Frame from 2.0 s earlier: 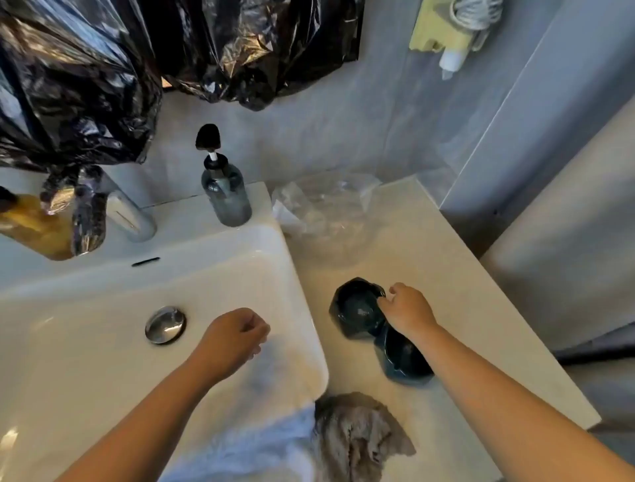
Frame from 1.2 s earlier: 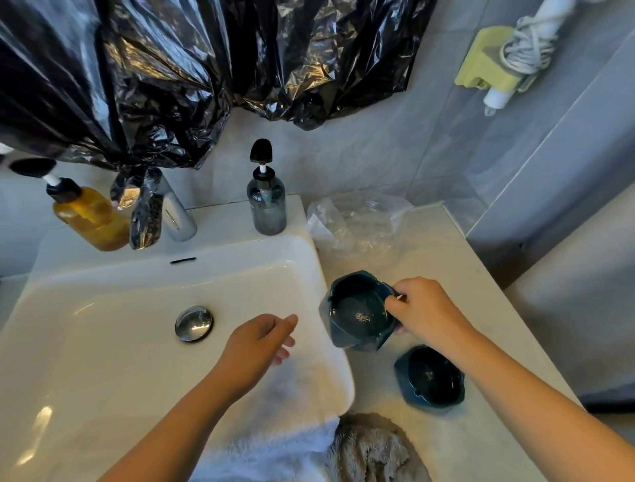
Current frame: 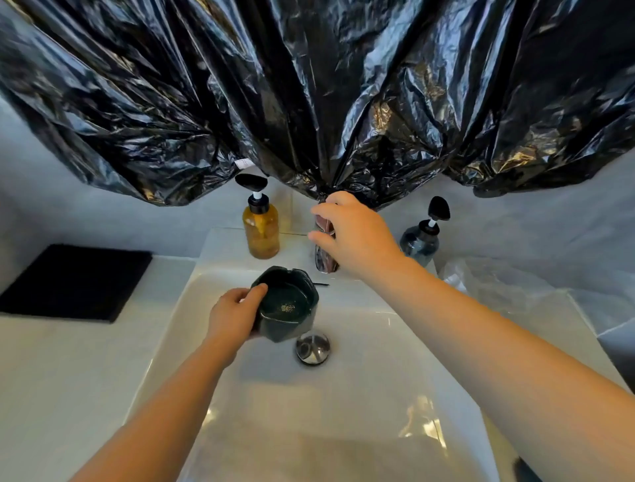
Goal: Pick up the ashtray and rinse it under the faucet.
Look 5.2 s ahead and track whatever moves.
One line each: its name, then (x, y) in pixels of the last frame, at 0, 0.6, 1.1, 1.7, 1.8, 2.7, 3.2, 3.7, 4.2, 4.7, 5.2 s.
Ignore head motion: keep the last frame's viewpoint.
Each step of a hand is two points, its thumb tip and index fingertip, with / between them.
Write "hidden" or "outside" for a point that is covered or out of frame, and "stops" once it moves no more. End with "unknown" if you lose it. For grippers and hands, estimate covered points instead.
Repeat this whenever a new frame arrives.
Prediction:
dark teal ceramic ashtray: (286, 303) (315, 293) (323, 318) (318, 323) (312, 326) (331, 311) (357, 288) (324, 297) (317, 308) (318, 293) (314, 309)
chrome faucet handle: (325, 215) (324, 194) (324, 193) (329, 213) stops
left hand: (262, 283)/(262, 293) (288, 266)/(296, 276) (298, 289)/(306, 306) (294, 293)/(302, 310) (288, 297)/(296, 312) (284, 282)/(290, 284) (289, 284)/(294, 286) (303, 294)/(305, 289) (297, 288)/(298, 282) (301, 289)/(298, 292) (304, 292)/(300, 290)
right hand: (310, 233)/(319, 218) (317, 204)/(329, 210) (320, 200)/(330, 200) (363, 229)/(355, 215) (368, 259)/(361, 249) (344, 298)/(341, 303) (353, 295)/(372, 259) (344, 295)/(334, 295) (337, 300)/(324, 300) (331, 302)/(320, 295) (337, 303)/(323, 302)

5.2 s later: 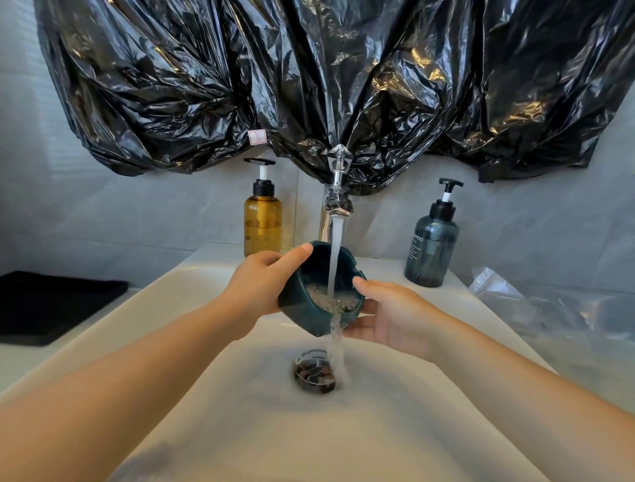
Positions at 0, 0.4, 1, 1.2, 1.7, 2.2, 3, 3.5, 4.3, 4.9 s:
dark teal ceramic ashtray: (321, 288) (319, 285) (330, 275) (312, 273) (297, 261) (321, 286) (335, 288) (326, 297) (345, 304) (332, 295)
left hand: (310, 247)/(304, 264) (309, 250)/(303, 268) (318, 255)/(308, 269) (320, 258)/(303, 257) (307, 242)/(288, 244) (310, 235)/(301, 254) (321, 252)/(310, 266) (313, 251)/(310, 268) (317, 255)/(311, 257) (325, 279)/(328, 289)
right hand: (350, 281)/(332, 288) (346, 277)/(337, 297) (353, 270)/(334, 283) (360, 264)/(352, 278) (354, 263)/(354, 263) (351, 278)/(334, 292) (357, 274)/(343, 284) (351, 275)/(337, 292) (362, 277)/(354, 290) (361, 258)/(347, 292)

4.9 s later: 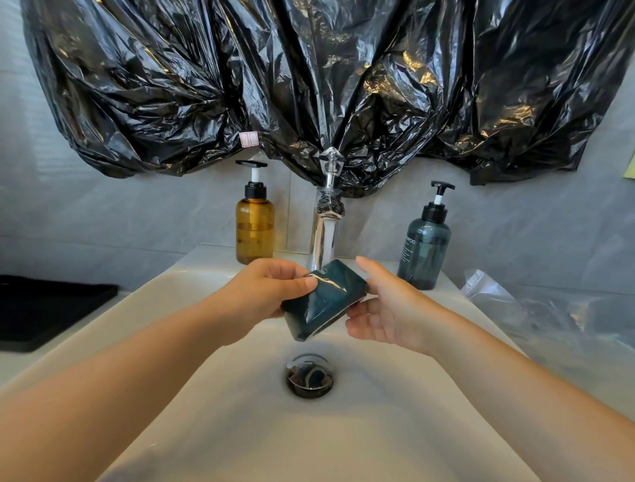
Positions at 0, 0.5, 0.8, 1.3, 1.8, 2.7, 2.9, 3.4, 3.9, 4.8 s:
left hand: (317, 282)/(320, 293) (315, 281)/(321, 289) (318, 289)/(323, 298) (315, 278)/(322, 286) (317, 281)/(328, 284) (308, 279)/(320, 283) (314, 274)/(322, 282) (312, 271)/(328, 275) (317, 275)/(329, 285) (312, 274)/(326, 279)
right hand: (353, 261)/(339, 296) (348, 265)/(331, 290) (340, 259)/(328, 279) (340, 261)/(325, 286) (340, 257)/(320, 294) (337, 258)/(322, 294) (333, 265)/(320, 283) (336, 262)/(322, 286) (339, 261)/(321, 295) (342, 250)/(326, 282)

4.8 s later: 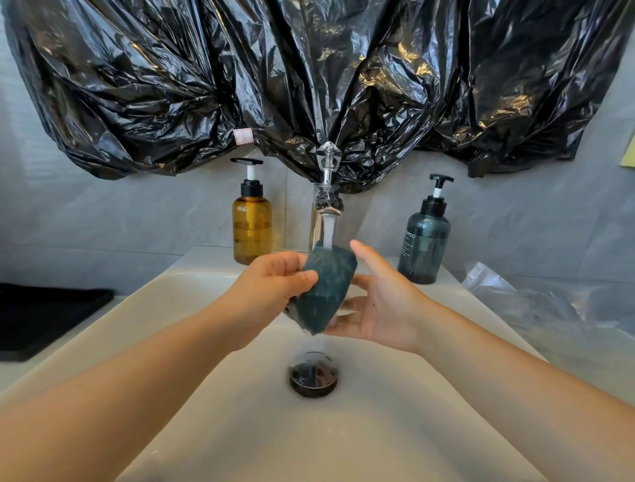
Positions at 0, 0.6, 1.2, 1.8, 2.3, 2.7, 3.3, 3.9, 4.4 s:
dark teal ceramic ashtray: (322, 288) (330, 274) (334, 297) (310, 291) (306, 315) (324, 324) (328, 293) (353, 280) (336, 288)
left hand: (313, 271)/(327, 276) (319, 270)/(326, 274) (313, 266)/(313, 261) (296, 263)/(285, 266) (301, 266)/(291, 276) (278, 258)/(275, 283) (283, 257)/(283, 288) (297, 273)/(292, 288) (301, 261)/(300, 283)
right hand: (343, 246)/(326, 279) (347, 244)/(322, 262) (345, 270)/(333, 269) (338, 271)/(322, 292) (331, 277)/(313, 304) (342, 288)/(336, 311) (352, 265)/(345, 281) (356, 242)/(359, 228) (339, 255)/(336, 241)

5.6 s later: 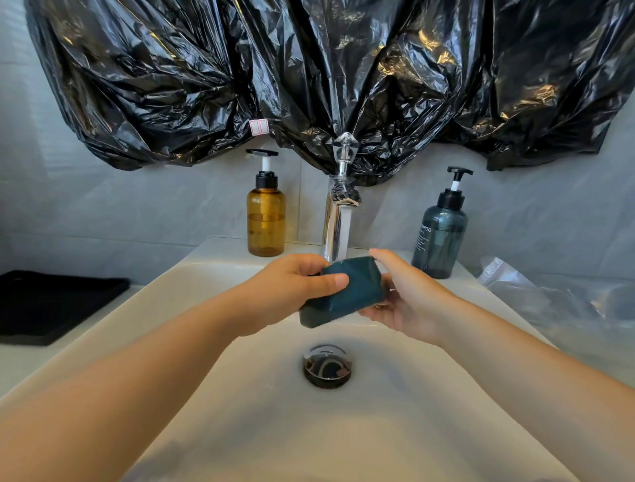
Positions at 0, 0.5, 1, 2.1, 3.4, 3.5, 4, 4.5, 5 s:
dark teal ceramic ashtray: (343, 291) (330, 275) (337, 281) (334, 272) (331, 278) (329, 281) (341, 298) (327, 302) (310, 287)
chrome faucet handle: (345, 148) (345, 148) (345, 148) (345, 148) (345, 148) (345, 148) (344, 148) (345, 176) (345, 176)
left hand: (347, 277)/(347, 287) (309, 246)/(322, 258) (321, 269)/(326, 281) (326, 235)/(330, 264) (314, 258)/(314, 274) (310, 258)/(310, 275) (320, 261)/(323, 281) (324, 271)/(308, 290) (328, 316)/(300, 269)
right hand: (363, 256)/(353, 276) (356, 251)/(332, 273) (354, 259)/(349, 288) (364, 236)/(344, 269) (369, 242)/(358, 314) (384, 227)/(373, 279) (352, 150)/(344, 122) (389, 225)/(390, 195) (469, 289)/(469, 240)

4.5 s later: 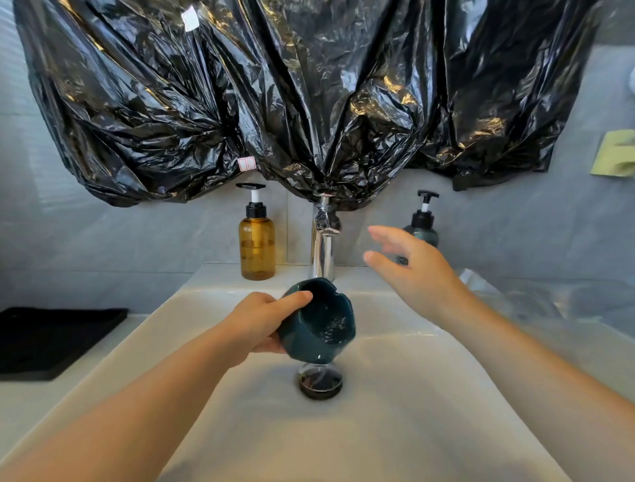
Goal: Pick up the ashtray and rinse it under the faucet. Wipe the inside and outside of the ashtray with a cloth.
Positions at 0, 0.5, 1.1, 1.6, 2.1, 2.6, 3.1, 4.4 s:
dark teal ceramic ashtray: (316, 321) (299, 310) outside outside outside (394, 380) (350, 354) (345, 368)
gray-brown cloth: hidden hidden outside outside outside outside (516, 456) (516, 456)
left hand: (312, 293)/(299, 310) (316, 335)/(290, 294) (361, 411)/(314, 413) outside (515, 473)/outside (378, 318)/(338, 332) (335, 307)/(310, 324) (327, 318)/(308, 337)
right hand: (365, 250)/(366, 222) (430, 304)/(431, 261) outside outside outside outside (522, 376)/(502, 351) (500, 369)/(465, 319)

